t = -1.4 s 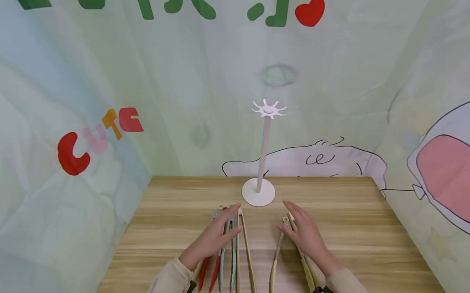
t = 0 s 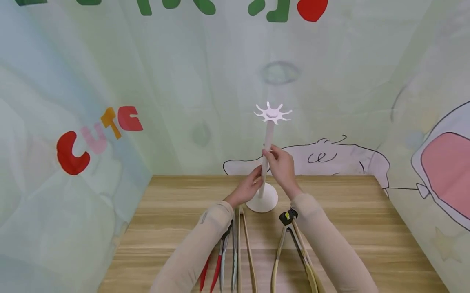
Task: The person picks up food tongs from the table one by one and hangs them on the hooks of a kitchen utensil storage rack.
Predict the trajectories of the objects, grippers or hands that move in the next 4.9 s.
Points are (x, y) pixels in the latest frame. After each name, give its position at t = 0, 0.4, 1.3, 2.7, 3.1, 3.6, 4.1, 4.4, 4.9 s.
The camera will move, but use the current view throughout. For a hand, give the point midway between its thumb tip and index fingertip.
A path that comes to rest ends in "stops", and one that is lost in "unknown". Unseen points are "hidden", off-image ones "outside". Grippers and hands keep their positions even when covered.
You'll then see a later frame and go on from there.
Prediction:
white utensil rack with hooks: (266, 160) (268, 172) (269, 186) stops
beige silicone-tipped tongs: hidden hidden hidden (204, 241) (207, 225) (221, 204) (231, 172) (237, 161) (241, 165)
left hand: (255, 171) (257, 182) (250, 192) (198, 222) (201, 206) (212, 188) (222, 162) (228, 151) (232, 154)
right hand: (254, 149) (256, 159) (267, 162) (262, 145) stops

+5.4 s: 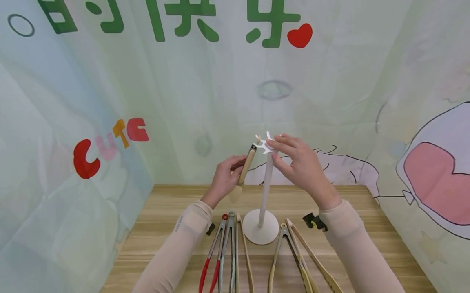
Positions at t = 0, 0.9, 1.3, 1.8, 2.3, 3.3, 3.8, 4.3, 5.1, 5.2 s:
beige silicone-tipped tongs: (245, 169) (256, 169) (259, 171) (268, 176) stops
red silicone-tipped tongs: (215, 254) (215, 254) (215, 254) (215, 254) (215, 255) (211, 256) (210, 240) (231, 188) (247, 181) (247, 181)
left hand: (237, 162) (246, 162) (247, 162) (234, 169) (209, 234) (209, 233) (207, 215) (225, 172) (240, 166) (241, 166)

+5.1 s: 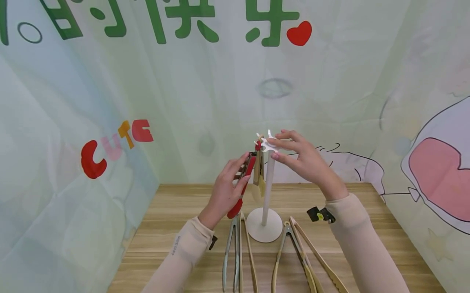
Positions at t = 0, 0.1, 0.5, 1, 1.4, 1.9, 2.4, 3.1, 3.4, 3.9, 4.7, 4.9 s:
red silicone-tipped tongs: (246, 179) (246, 179) (252, 180) (259, 178) (261, 176) (262, 176) (262, 184) stops
blue-grey silicone-tipped tongs: (231, 250) (231, 250) (231, 250) (231, 250) (231, 250) (231, 250) (231, 250) (232, 250) (231, 250) (225, 250) (217, 248) (220, 234)
left hand: (241, 164) (242, 165) (246, 167) (249, 166) (249, 167) (249, 169) (233, 195) (222, 236) (222, 236) (216, 235) (212, 235) (214, 219)

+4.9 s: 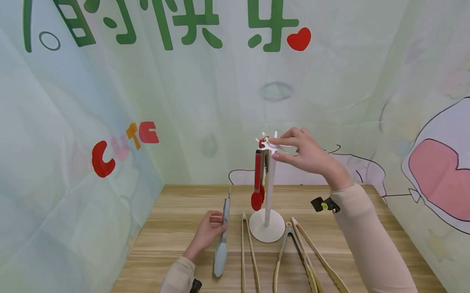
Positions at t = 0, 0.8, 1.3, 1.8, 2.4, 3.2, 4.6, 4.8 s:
blue-grey silicone-tipped tongs: (223, 232) (243, 185) (247, 183) (253, 184) (258, 183) (260, 181) (250, 179) (250, 179)
left hand: (217, 218) (235, 177) (239, 177) (244, 179) (248, 180) (250, 178) (235, 236) (234, 237)
right hand: (262, 149) (260, 149) (259, 149) (259, 149) (259, 149) (258, 149) (253, 149) (252, 149)

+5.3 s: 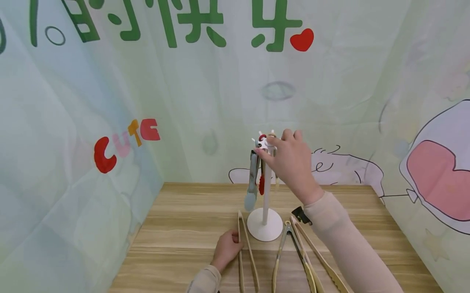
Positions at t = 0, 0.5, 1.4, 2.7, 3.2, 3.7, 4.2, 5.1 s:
light wooden slotted tongs: (246, 253) (241, 253) (231, 250) (233, 250) (230, 245) (227, 228) (228, 208) (237, 179)
left hand: (233, 236) (229, 236) (225, 230) (229, 235) (227, 232) (222, 217) (219, 199) (229, 177)
right hand: (253, 146) (256, 147) (255, 149) (261, 150) stops

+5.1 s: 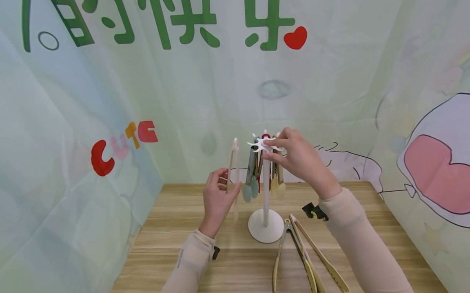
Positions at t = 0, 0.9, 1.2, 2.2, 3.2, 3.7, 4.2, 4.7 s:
light wooden slotted tongs: (233, 178) (247, 178) (248, 178) (253, 178) stops
left hand: (226, 176) (237, 173) (240, 174) (244, 171) (245, 170) (244, 172) (256, 213) (272, 249)

